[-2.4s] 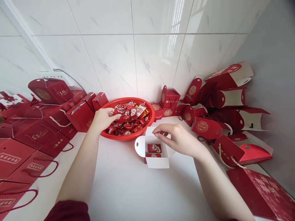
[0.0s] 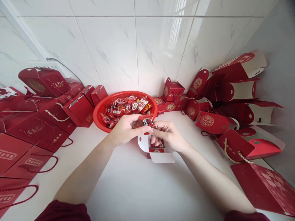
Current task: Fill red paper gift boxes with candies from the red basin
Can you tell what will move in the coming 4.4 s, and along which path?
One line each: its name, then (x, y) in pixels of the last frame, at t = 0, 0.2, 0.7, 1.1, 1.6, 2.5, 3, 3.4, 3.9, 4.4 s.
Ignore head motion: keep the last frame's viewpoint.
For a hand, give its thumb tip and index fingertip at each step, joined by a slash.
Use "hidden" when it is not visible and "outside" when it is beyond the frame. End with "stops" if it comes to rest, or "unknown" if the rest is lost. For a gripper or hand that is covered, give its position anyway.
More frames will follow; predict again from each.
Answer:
small red paper gift box with white inner flaps: (156, 147) (156, 147) (156, 147) (159, 146) (165, 139) (161, 145) (159, 148) (159, 148) (161, 148) (163, 150)
red and black wrapped candies: (147, 122) (146, 121) (151, 124) (169, 114) (178, 113) (161, 136) (156, 142) hidden hidden hidden
left hand: (151, 129)/(152, 123) (150, 126)/(150, 124) (154, 131)/(148, 133) (156, 157)/(148, 157) (144, 139)/(145, 148) unknown
right hand: (148, 129)/(152, 137) (149, 131)/(150, 136) (154, 126)/(149, 117) (170, 116)/(168, 107) (180, 113)/(179, 99) (167, 137)/(159, 134) (167, 141)/(161, 145) (160, 142)/(158, 148) (179, 126)/(173, 125) (167, 142)/(165, 147)

